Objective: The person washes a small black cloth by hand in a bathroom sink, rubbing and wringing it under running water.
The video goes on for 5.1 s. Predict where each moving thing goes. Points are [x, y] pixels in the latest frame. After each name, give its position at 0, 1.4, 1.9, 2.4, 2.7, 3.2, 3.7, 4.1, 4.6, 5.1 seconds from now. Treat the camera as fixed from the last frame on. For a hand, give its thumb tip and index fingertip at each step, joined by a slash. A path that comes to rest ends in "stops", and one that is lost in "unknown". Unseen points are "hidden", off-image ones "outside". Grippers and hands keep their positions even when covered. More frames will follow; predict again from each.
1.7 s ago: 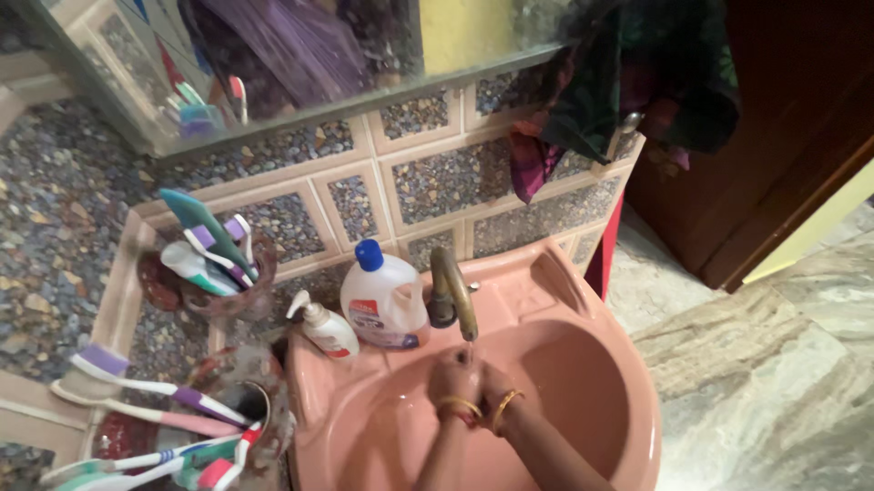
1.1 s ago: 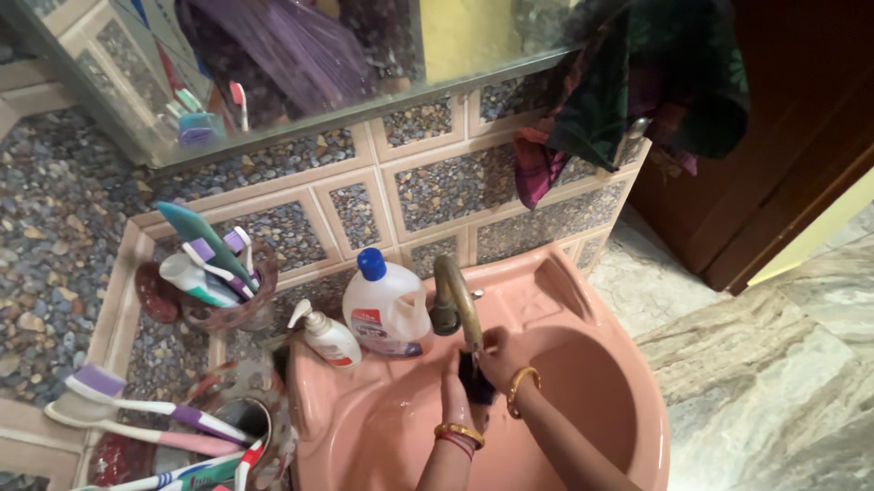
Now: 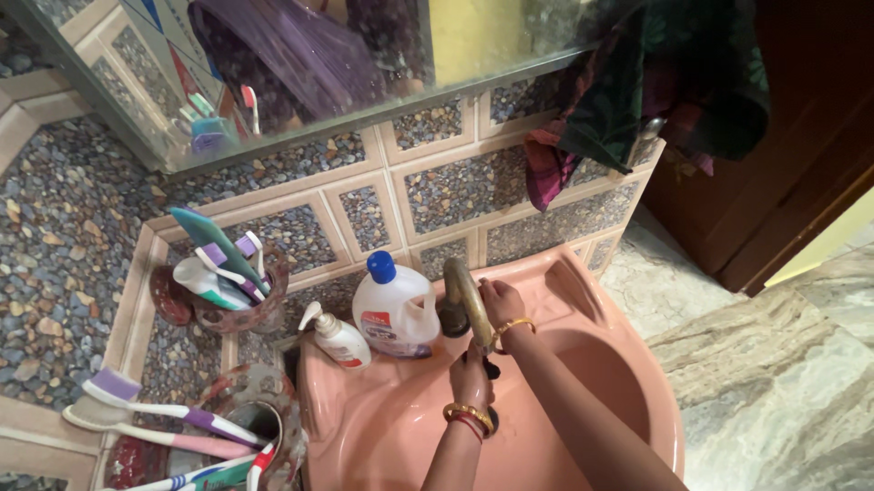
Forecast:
small black cloth: [489, 368] hidden [477, 400] [498, 388] [497, 397] [496, 412] [495, 427] [516, 430] [552, 449] outside
left hand: [473, 339]/[488, 356] [477, 360]/[498, 383] [486, 401]/[474, 391] [494, 391]/[480, 374] [484, 362]/[500, 377] [481, 349]/[500, 360] [474, 390]/[484, 401] [507, 430]/[490, 422] [539, 463]/[532, 447] outside
right hand: [486, 285]/[481, 295] [490, 360]/[475, 379] [496, 391]/[477, 395] [508, 370]/[494, 383] [502, 358]/[482, 381] [495, 344]/[476, 363] [505, 402]/[481, 402] [539, 433]/[532, 424] [601, 450]/[596, 436] outside

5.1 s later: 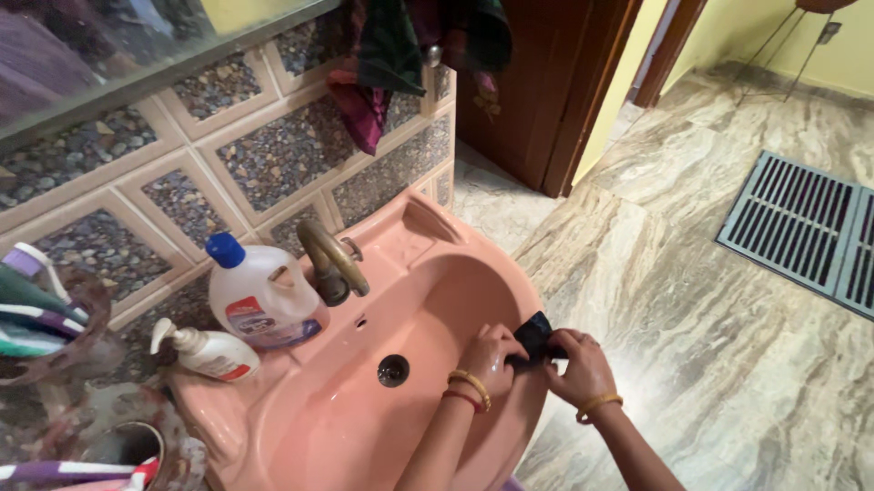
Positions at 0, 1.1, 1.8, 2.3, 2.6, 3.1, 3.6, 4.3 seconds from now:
small black cloth: [533, 340] [529, 329] [509, 329] [508, 330] [500, 334] [503, 332] [503, 333] [503, 342]
left hand: [509, 364]/[522, 356] [548, 331]/[542, 337] [564, 347]/[558, 338] [550, 358]/[549, 363] [557, 350]/[551, 348] [563, 358]/[555, 349] [556, 357]/[552, 358] [547, 379]/[541, 382]
right hand: [551, 359]/[552, 347] [514, 358]/[539, 338] [514, 336]/[523, 321] [504, 336]/[519, 327] [506, 329]/[530, 326] [509, 342]/[523, 335] [498, 351]/[497, 334] [495, 364]/[497, 349]

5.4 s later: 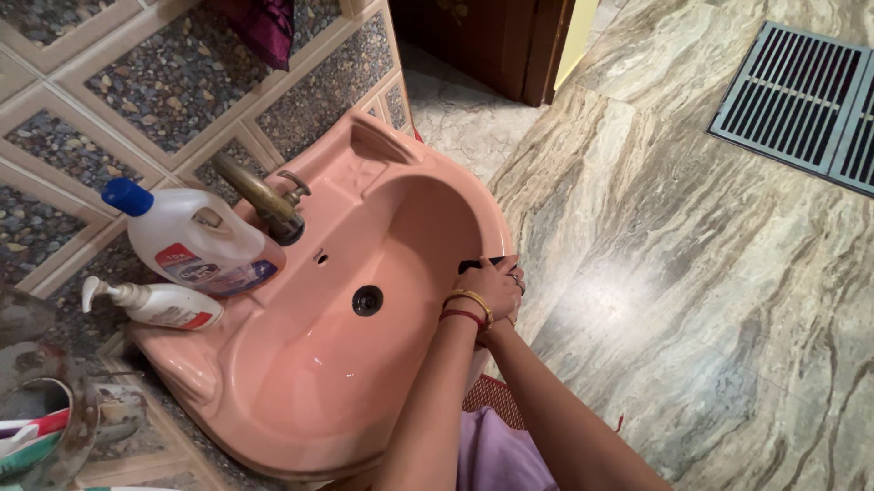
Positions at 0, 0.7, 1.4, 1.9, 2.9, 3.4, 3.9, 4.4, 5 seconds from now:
small black cloth: [475, 266] [476, 272] [478, 284] [478, 294] [471, 342] [479, 342] [439, 351] [376, 411] [344, 457]
left hand: [510, 294]/[506, 296] [506, 309]/[503, 311] [511, 318]/[480, 279] [509, 330]/[479, 296] [448, 338]/[441, 324] [442, 334]/[437, 329] [413, 350]/[406, 353] [362, 425]/[362, 433] [336, 472]/[325, 479]
right hand: [463, 294]/[464, 282] [462, 305]/[462, 294] [460, 321]/[458, 311] [454, 337]/[449, 329] [458, 357]/[505, 310] [502, 327]/[517, 327] [437, 326]/[440, 309] [346, 391]/[334, 371] [332, 450]/[325, 417]

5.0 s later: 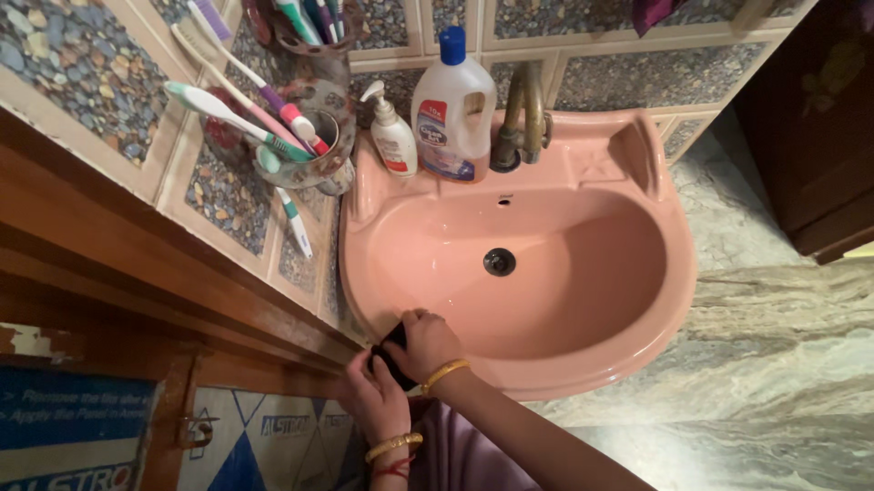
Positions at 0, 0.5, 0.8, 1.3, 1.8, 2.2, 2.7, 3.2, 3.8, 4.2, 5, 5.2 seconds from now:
small black cloth: [392, 355] [371, 315] [413, 308] [405, 305] [426, 323] [437, 332] [445, 340] [478, 358] [485, 361] [482, 357] [503, 361] [509, 362]
left hand: [380, 358]/[369, 353] [372, 295]/[374, 285] [400, 301]/[399, 285] [413, 314]/[412, 298] [440, 341]/[433, 319] [459, 355]/[449, 332] [469, 362]/[458, 337] [499, 369]/[482, 359] [531, 379]/[520, 367] [552, 386]/[536, 366] [584, 399]/[561, 362] [592, 403]/[569, 362]
right hand: [391, 342]/[405, 317] [381, 318]/[390, 289] [377, 308]/[375, 299] [396, 320]/[381, 315] [423, 345]/[409, 334] [430, 360]/[431, 351] [434, 374]/[436, 361] [452, 390]/[449, 376] [479, 398]/[472, 384] [497, 403]/[490, 386] [522, 413]/[510, 380] [529, 417]/[516, 383]

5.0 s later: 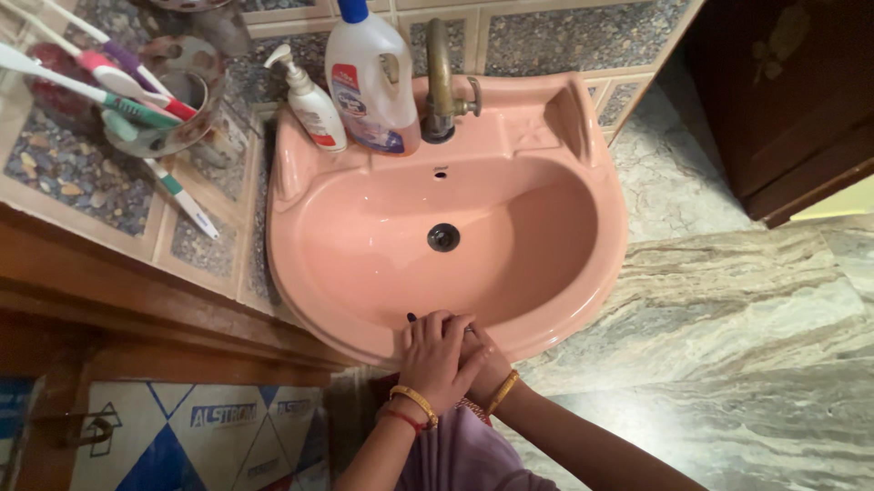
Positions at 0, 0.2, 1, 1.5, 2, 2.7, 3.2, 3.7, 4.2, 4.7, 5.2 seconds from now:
small black cloth: [415, 319] [421, 320] [462, 324] [478, 321] [486, 316] [524, 354] [482, 303] [448, 327] [390, 339] [376, 299] [336, 273]
left hand: [487, 351]/[469, 316] [496, 355]/[477, 317] [542, 361]/[519, 308] [566, 366]/[542, 301] [570, 356]/[551, 296] [554, 325]/[538, 284] [489, 299]/[472, 278] [422, 315]/[410, 317] [376, 311]/[371, 310] [368, 303]/[359, 288] [348, 289]/[334, 267]
right hand: [438, 370]/[429, 338] [445, 374]/[434, 342] [492, 368]/[476, 335] [515, 364]/[496, 331] [520, 353]/[507, 324] [512, 331]/[507, 319] [492, 293]/[491, 291] [478, 285]/[476, 287] [388, 354]/[407, 306] [344, 325]/[344, 307] [328, 295]/[304, 274]

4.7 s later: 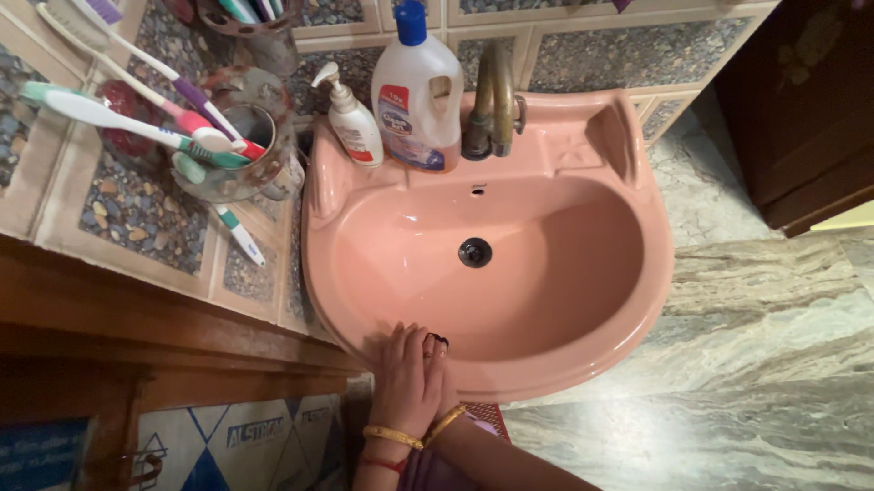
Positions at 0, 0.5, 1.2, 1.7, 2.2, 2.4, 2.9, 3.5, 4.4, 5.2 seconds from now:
small black cloth: [438, 341] [395, 312] [432, 335] [481, 343] [531, 352] [543, 352] [566, 343] [550, 331] [531, 317] [491, 255]
left hand: [440, 351]/[426, 333] [409, 330]/[391, 305] [466, 373]/[450, 339] [543, 398]/[508, 347] [617, 418]/[572, 353] [634, 420]/[588, 352] [674, 407]/[623, 337] [667, 339]/[621, 306] [533, 286]/[503, 276] [485, 227]/[492, 230]
right hand: [403, 365]/[399, 344] [386, 335]/[361, 312] [452, 351]/[418, 324] [541, 396]/[507, 342] [600, 386]/[549, 344] [599, 377]/[549, 341] [590, 374]/[562, 337] [566, 369]/[567, 318] [532, 282]/[522, 290] [552, 131]/[557, 116]

